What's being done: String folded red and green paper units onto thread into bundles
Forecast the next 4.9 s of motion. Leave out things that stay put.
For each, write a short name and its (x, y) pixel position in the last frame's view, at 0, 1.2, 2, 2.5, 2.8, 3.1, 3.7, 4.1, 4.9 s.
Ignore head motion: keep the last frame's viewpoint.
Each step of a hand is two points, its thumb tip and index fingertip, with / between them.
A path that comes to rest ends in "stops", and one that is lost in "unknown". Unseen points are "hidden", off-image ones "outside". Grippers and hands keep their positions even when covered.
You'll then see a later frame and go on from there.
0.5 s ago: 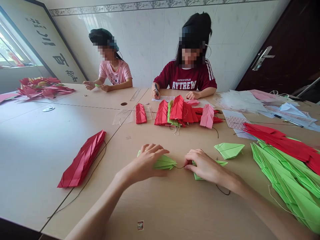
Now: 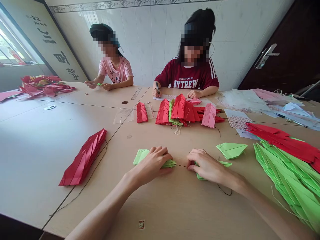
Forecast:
small green folded paper bundle: (153, 159) (153, 158) (153, 158) (153, 158) (153, 158) (159, 160) (162, 157) (164, 155) (167, 156)
green folded paper unit: (212, 170) (207, 169) (190, 164) (191, 167) (190, 166) (188, 165) (191, 164) (195, 164) (192, 165)
thin dark thread: (186, 167) (226, 188) (225, 166) (227, 171) (231, 171) stops
left hand: (173, 169)/(173, 162) (210, 187)/(210, 159) (192, 174)/(196, 160) (191, 180)/(202, 157) (174, 168)/(186, 155) (161, 171)/(171, 159) (166, 167)/(173, 154) (169, 165)/(171, 152) (172, 169)/(170, 154)
right hand: (190, 166)/(190, 171) (217, 170)/(218, 170) (222, 165)/(224, 175) (229, 168)/(234, 176) (224, 157)/(218, 156) (191, 175)/(187, 165) (188, 171)/(187, 165) (192, 170)/(190, 165) (189, 169)/(188, 166)

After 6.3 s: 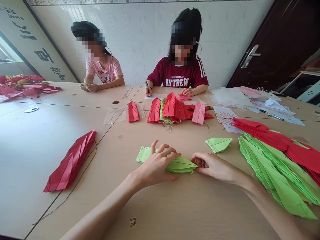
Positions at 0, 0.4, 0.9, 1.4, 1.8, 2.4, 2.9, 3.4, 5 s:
small green folded paper bundle: (165, 160) (160, 159) (155, 158) (154, 158) (153, 159) (149, 160) (143, 158) (134, 157) (130, 157)
green folded paper unit: (182, 165) (176, 163) (168, 161) (168, 162) (167, 162) hidden hidden hidden hidden
thin dark thread: (197, 167) (196, 166) (195, 166) (194, 168) (194, 169) (208, 169) (207, 168) (195, 166) (192, 166)
left hand: (178, 179)/(183, 157) (172, 174)/(178, 155) (161, 169)/(168, 153) (170, 171)/(172, 157) (168, 173)/(170, 158) (168, 158)/(172, 153) (171, 164)/(174, 167) (164, 162)/(163, 166) (166, 161)/(171, 166)
right hand: (197, 169)/(191, 168) (197, 167)/(200, 169) (202, 169)/(205, 171) (201, 171)/(204, 175) (200, 171)/(204, 176) (225, 143)/(226, 146) (219, 125)/(222, 122) (221, 124)/(224, 123) (218, 123)/(219, 122)

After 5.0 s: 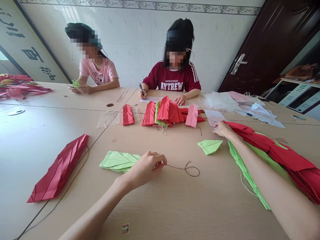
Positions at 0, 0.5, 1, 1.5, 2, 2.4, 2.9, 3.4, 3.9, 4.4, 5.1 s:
thin dark thread: (186, 169) (169, 164) (184, 170) (185, 172) (184, 175) (182, 173) (178, 168) (180, 156) (180, 163) (179, 166) (173, 162)
left hand: (161, 164)/(165, 169) (161, 161)/(162, 164) (163, 165)/(168, 168) (169, 172)/(176, 174) (171, 168)/(174, 169) (171, 164)/(172, 166) (171, 160)/(171, 162) (158, 157)/(161, 157) (174, 171)/(182, 160) (176, 166)/(176, 168) (171, 170)/(177, 155)
right hand: (210, 126)/(211, 125) (170, 174)/(162, 165) (205, 140)/(203, 140) (213, 138)/(212, 142) (213, 137)/(212, 140) (203, 137)/(202, 140) (183, 157)/(186, 160) (198, 151)/(200, 154) (187, 169)/(181, 171) (189, 167)/(183, 168) (184, 167)/(178, 168)

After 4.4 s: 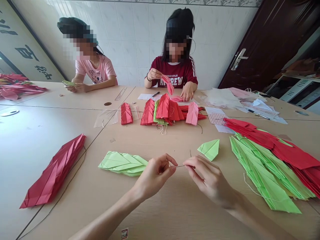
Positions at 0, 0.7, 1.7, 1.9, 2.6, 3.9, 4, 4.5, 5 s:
thin dark thread: (180, 166) (173, 162) (177, 160) (177, 160) (179, 163) (178, 166) (178, 166) (181, 168) (183, 166)
left hand: (176, 166)/(177, 168) (171, 171)/(177, 155) (173, 162)/(172, 168) (173, 161)/(173, 168) (173, 164)/(173, 171) (174, 167)/(174, 174) (175, 167)/(176, 174) (182, 165)/(181, 174) (183, 168)/(181, 172)
right hand: (190, 167)/(184, 169) (185, 167)/(178, 168) (188, 158)/(184, 159) (188, 160)/(186, 161) (186, 163)/(186, 167) (182, 169)/(183, 173) (181, 169)/(182, 172) (181, 166)/(184, 167) (180, 168)/(181, 168)

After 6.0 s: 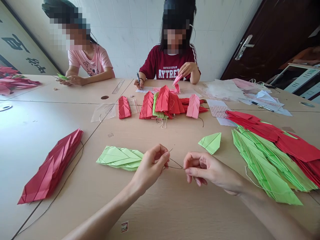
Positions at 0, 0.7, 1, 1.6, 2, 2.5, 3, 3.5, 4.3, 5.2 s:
green folded paper unit: (210, 143) (210, 143) (210, 143) (212, 141) (172, 133) (163, 143) (166, 143) (167, 143) (177, 147) (183, 168)
thin dark thread: (177, 166) (180, 170) (180, 180) (183, 178) (174, 178) (167, 185) (169, 187) (169, 188) (173, 189) (169, 186)
left hand: (171, 151)/(168, 158) (157, 158)/(160, 160) (161, 148)/(168, 146) (215, 153)/(213, 132) (165, 140)/(173, 125) (163, 150)/(167, 132) (166, 149)/(168, 127) (166, 150)/(169, 129) (175, 161)/(164, 125) (186, 172)/(180, 166)
right hand: (184, 169)/(187, 171) (214, 179)/(200, 175) (191, 173)/(189, 183) (190, 159)/(185, 166) (186, 166)/(180, 170) (174, 178)/(169, 182) (175, 176)/(171, 182) (175, 176)/(171, 183) (179, 165)/(175, 171) (184, 166)/(183, 176)

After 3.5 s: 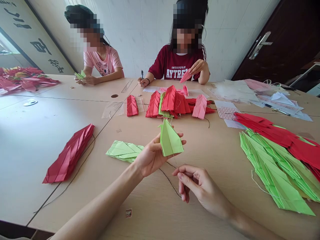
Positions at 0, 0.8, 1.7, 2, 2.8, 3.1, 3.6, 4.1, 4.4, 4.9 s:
green folded paper unit: (170, 139) (181, 144) (185, 163) (182, 157) (171, 142) (172, 142) (177, 144) (177, 143) (179, 143) (180, 144)
thin dark thread: (170, 182) (175, 184) (171, 181) (169, 178) (174, 177) (174, 178) (175, 177) (175, 175) (175, 175) (176, 169)
left hand: (170, 146)/(174, 127) (177, 157)/(169, 123) (188, 167)/(183, 162) (186, 158)/(183, 157) (177, 148)/(182, 146) (179, 150)/(182, 146) (186, 152)/(189, 157) (188, 152)/(189, 157) (189, 154)/(188, 163) (186, 150)/(190, 160)
right hand: (177, 172)/(173, 178) (181, 162)/(178, 168) (186, 164)/(185, 173) (185, 162)/(186, 169) (183, 165)/(180, 157) (183, 161)/(182, 159) (184, 161)/(189, 165) (185, 160)/(191, 164) (185, 159)/(191, 163) (185, 162)/(198, 171)

